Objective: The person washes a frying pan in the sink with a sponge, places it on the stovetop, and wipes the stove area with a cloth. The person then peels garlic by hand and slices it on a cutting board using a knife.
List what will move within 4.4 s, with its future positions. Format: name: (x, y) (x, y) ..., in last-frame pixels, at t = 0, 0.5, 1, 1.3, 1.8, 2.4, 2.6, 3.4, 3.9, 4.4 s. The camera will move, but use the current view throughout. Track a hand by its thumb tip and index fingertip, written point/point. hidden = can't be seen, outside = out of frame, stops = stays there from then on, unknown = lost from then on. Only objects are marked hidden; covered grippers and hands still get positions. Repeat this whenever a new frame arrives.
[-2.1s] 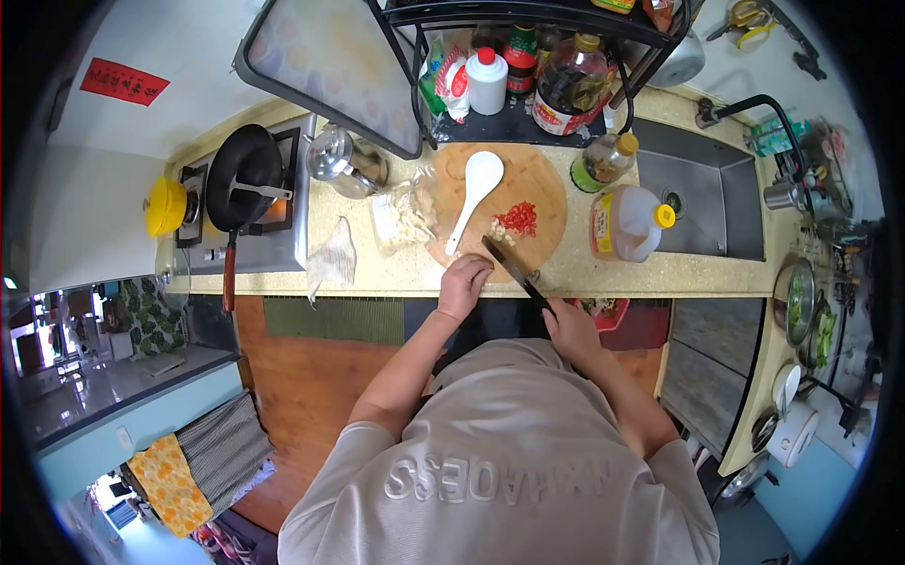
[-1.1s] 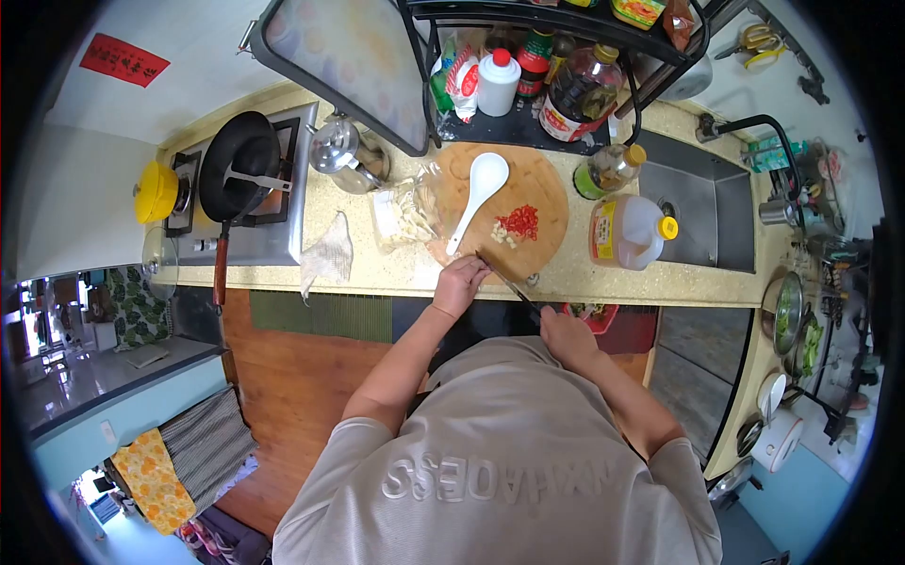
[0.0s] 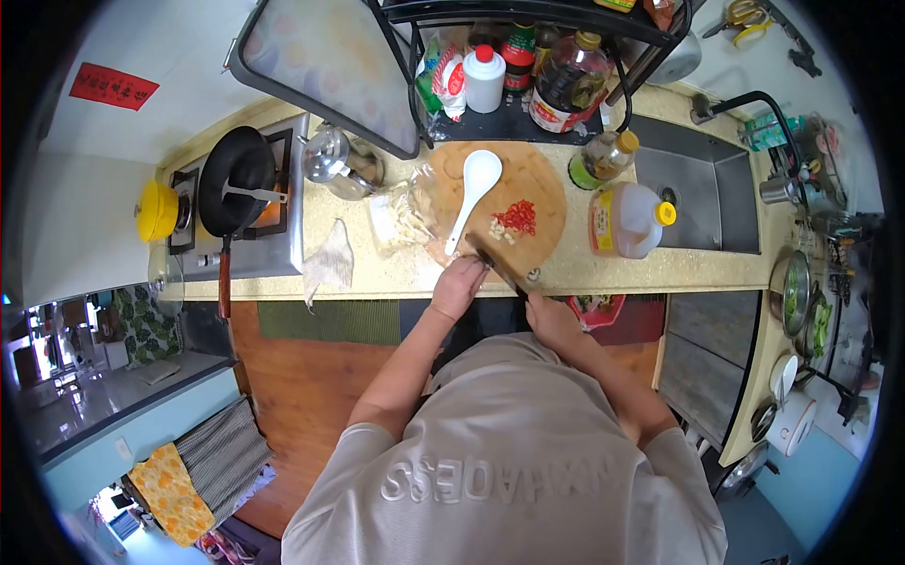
black cleaver knife: (498, 266) (503, 264) (512, 268) (506, 277) (504, 277) (503, 276) (502, 276) (569, 240) (551, 211) (553, 214)
small garlic clove: hidden (482, 266) (479, 268) (480, 266) (481, 264) (479, 264) (479, 263) (474, 272) (467, 284) (453, 299)
left hand: (487, 273)/(483, 266) (482, 276)/(481, 272) (481, 277)/(479, 273) (480, 276)/(479, 273) (481, 273)/(478, 270) (480, 272)/(477, 269) (479, 272)/(477, 269) (476, 280)/(473, 276) (467, 292)/(464, 285) (451, 308)/(448, 301)
right hand: (529, 307)/(536, 305) (537, 311)/(543, 309) (544, 312)/(550, 309) (540, 318)/(546, 316) (538, 319)/(544, 316) (538, 318)/(545, 314) (537, 318)/(544, 315) (570, 280)/(573, 282) (556, 242)/(567, 234) (469, 274)/(470, 270)

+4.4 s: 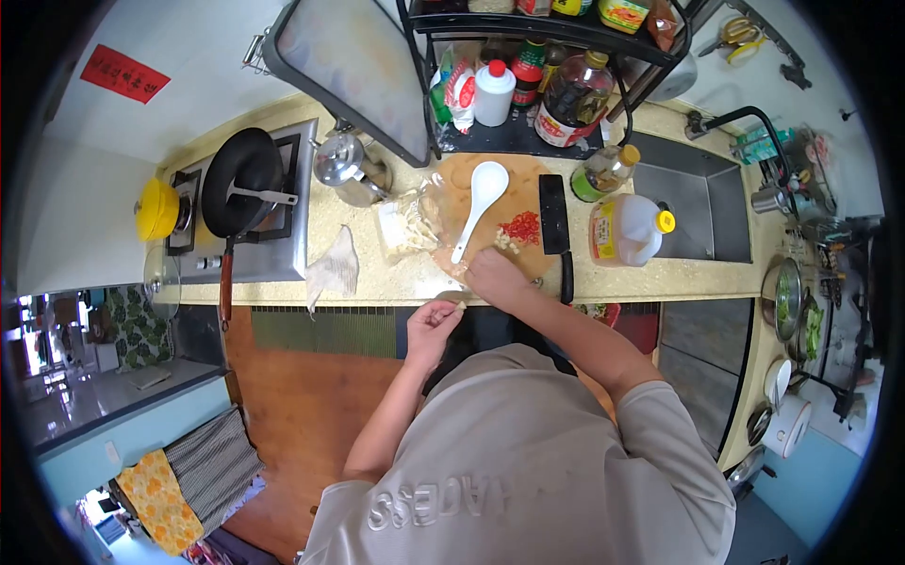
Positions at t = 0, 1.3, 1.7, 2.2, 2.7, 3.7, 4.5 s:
small garlic clove: (461, 305) (548, 286) (517, 283) (511, 291) stops
left hand: (459, 314)/(456, 307) (540, 295)/(543, 283) (515, 294)/(517, 278) (508, 298)/(510, 288) (518, 300)/(521, 292) (511, 298)/(512, 287) (513, 303)/(510, 293)
right hand: (476, 281)/(477, 278) (563, 285)/(553, 280) (528, 287)/(520, 280) (522, 292)/(514, 288) (525, 294)/(518, 291) (523, 297)/(515, 290) (524, 301)/(520, 300)

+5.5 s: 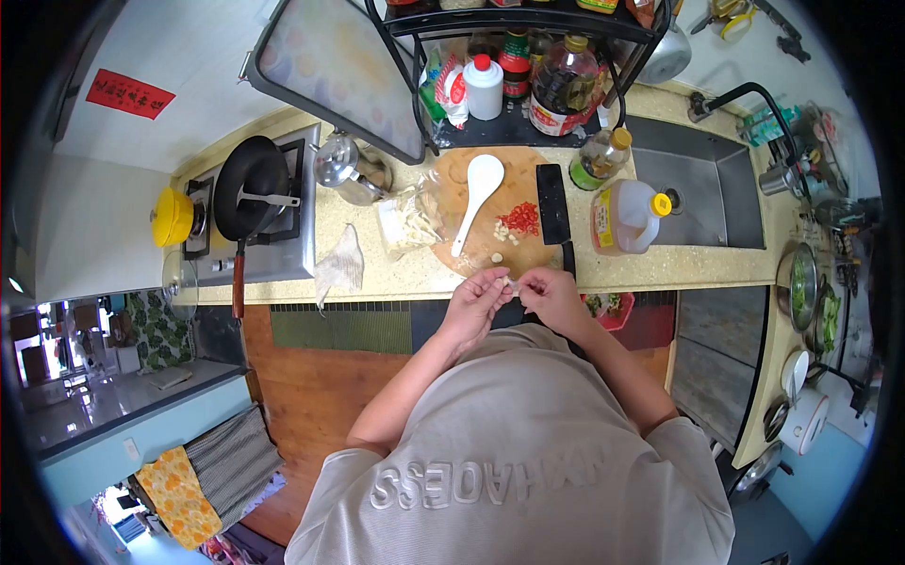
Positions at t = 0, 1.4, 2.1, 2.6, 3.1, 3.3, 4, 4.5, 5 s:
left hand: (499, 281)/(506, 272) (510, 297)/(515, 286) (510, 296)/(516, 284) (502, 283)/(510, 279) (501, 279)/(511, 273) (502, 280)/(514, 277) (511, 274)/(513, 285) (512, 286)/(516, 274) (515, 287)/(519, 276)

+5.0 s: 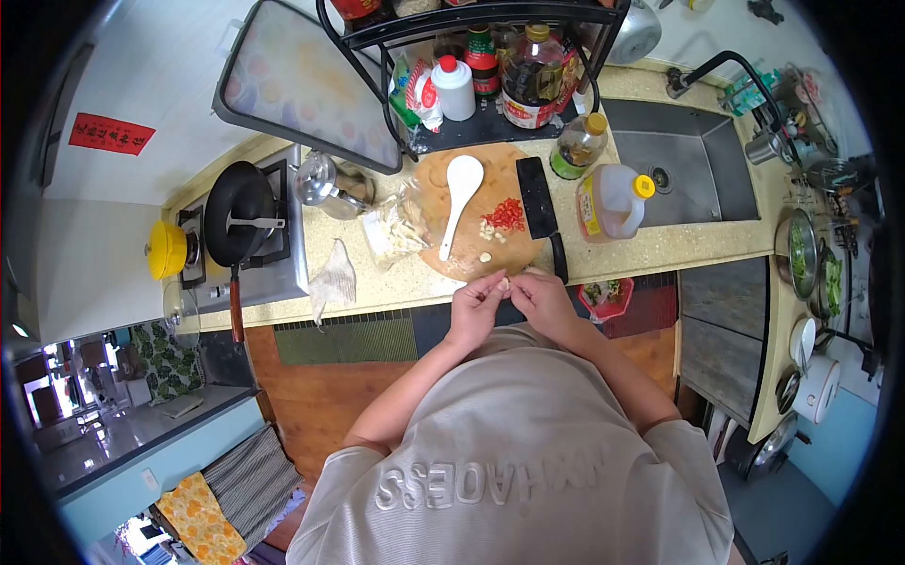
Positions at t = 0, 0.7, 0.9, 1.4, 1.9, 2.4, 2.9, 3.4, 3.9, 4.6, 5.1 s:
small garlic clove: (505, 282) (507, 285) (508, 284) (511, 287) (507, 289) (506, 288) (504, 300) (505, 299) (507, 302) (510, 309) (513, 314)
left hand: (503, 286)/(506, 274) (504, 286)/(507, 275) (503, 283)/(508, 276) (504, 285)/(511, 278) (500, 290)/(501, 278) (503, 298)/(504, 279) (505, 306)/(507, 291) (505, 309)/(509, 294) (507, 311)/(510, 296) (507, 318)/(510, 304) (510, 326)/(515, 311)
right hand: (515, 290)/(513, 288) (517, 287)/(517, 285) (516, 286)/(518, 285) (522, 286)/(526, 283) (540, 292)/(541, 288) (521, 278)/(523, 285) (509, 298)/(504, 303) (515, 301)/(510, 308) (513, 301)/(511, 306) (514, 309)/(513, 319) (516, 316)/(517, 325)

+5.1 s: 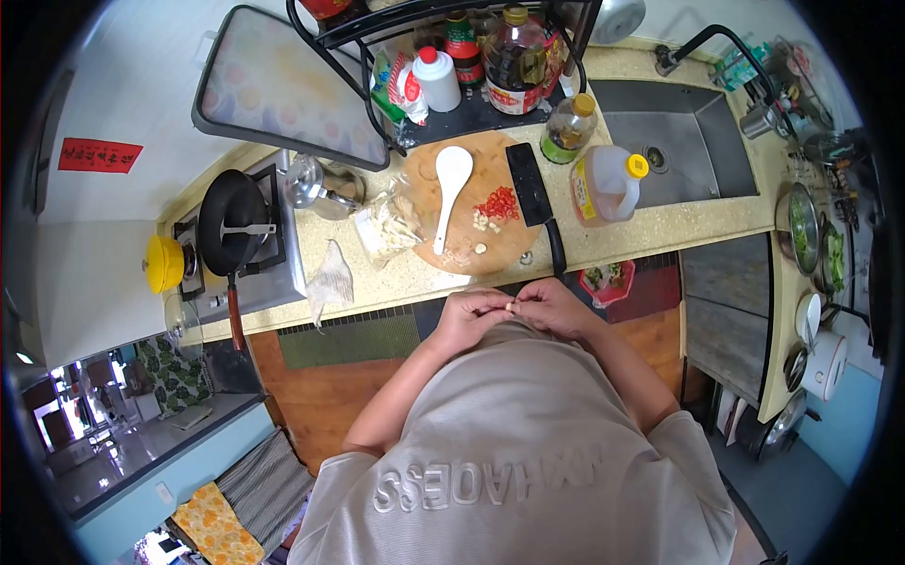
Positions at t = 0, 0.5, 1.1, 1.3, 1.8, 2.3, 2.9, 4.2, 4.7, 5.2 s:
small garlic clove: (511, 305) (507, 298) (526, 289) (530, 288) (535, 287) (548, 293) hidden (435, 298) (420, 309) (450, 282)
left hand: (508, 317)/(512, 302) (504, 305)/(510, 294) (520, 288)/(530, 277) (529, 289)/(536, 280) (537, 296)/(541, 280) (551, 298)/(559, 286) (524, 284)/(526, 272) (441, 299)/(437, 290) (423, 313)/(419, 303) (450, 287)/(448, 276)
right hand: (514, 306)/(515, 316) (514, 303)/(516, 311) (547, 300)/(546, 304) (542, 294)/(540, 294) (546, 290)/(544, 296) (555, 298)/(551, 300) (619, 308)/(618, 308) (474, 250)/(474, 247) (461, 289)/(462, 286) (581, 315)/(581, 311)

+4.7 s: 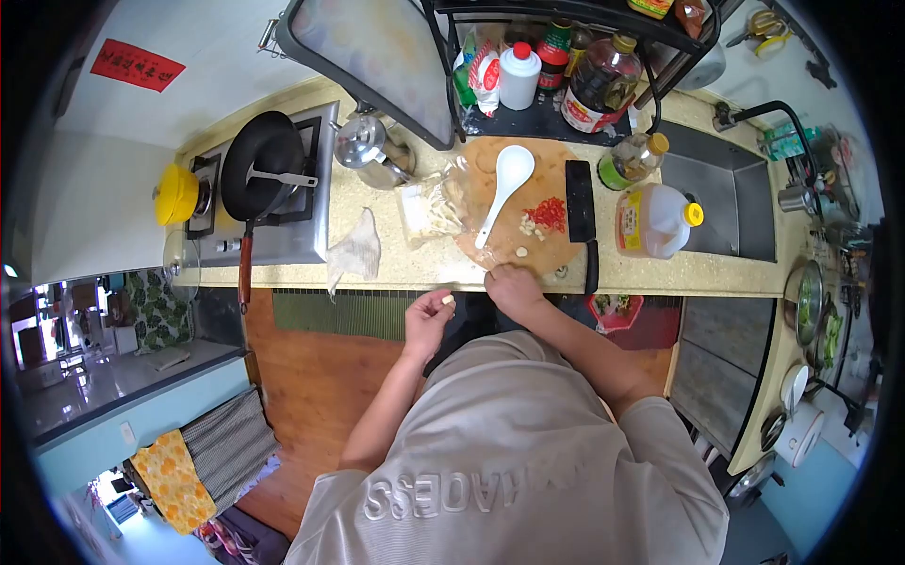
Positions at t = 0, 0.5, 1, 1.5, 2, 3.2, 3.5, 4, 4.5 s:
black cleaver knife: (581, 212) (581, 212) (581, 212) (582, 209) (551, 255) (539, 272) (539, 272) (536, 270) (587, 218)
small garlic clove: (448, 299) (488, 279) (495, 264) (503, 250) (510, 235) stops
plump garlic clove: (520, 251) (520, 251) (520, 251) (516, 258) (512, 265) (514, 262) (513, 261) (508, 263) (503, 264)
left hand: (453, 304)/(451, 293) (489, 284)/(488, 273) (514, 242)/(521, 233) (515, 268)/(519, 261) (513, 274)/(511, 257) (517, 269)/(511, 263) (517, 268)/(510, 263) (516, 269)/(509, 264) (506, 273)/(505, 259)
right hand: (495, 288)/(496, 285) (602, 338)/(603, 334) (598, 290)/(611, 274) (585, 254)/(594, 237) (583, 296)/(583, 289) (574, 310)/(577, 304) (574, 310)/(578, 306) (570, 308)/(575, 306) (592, 247)/(596, 257)

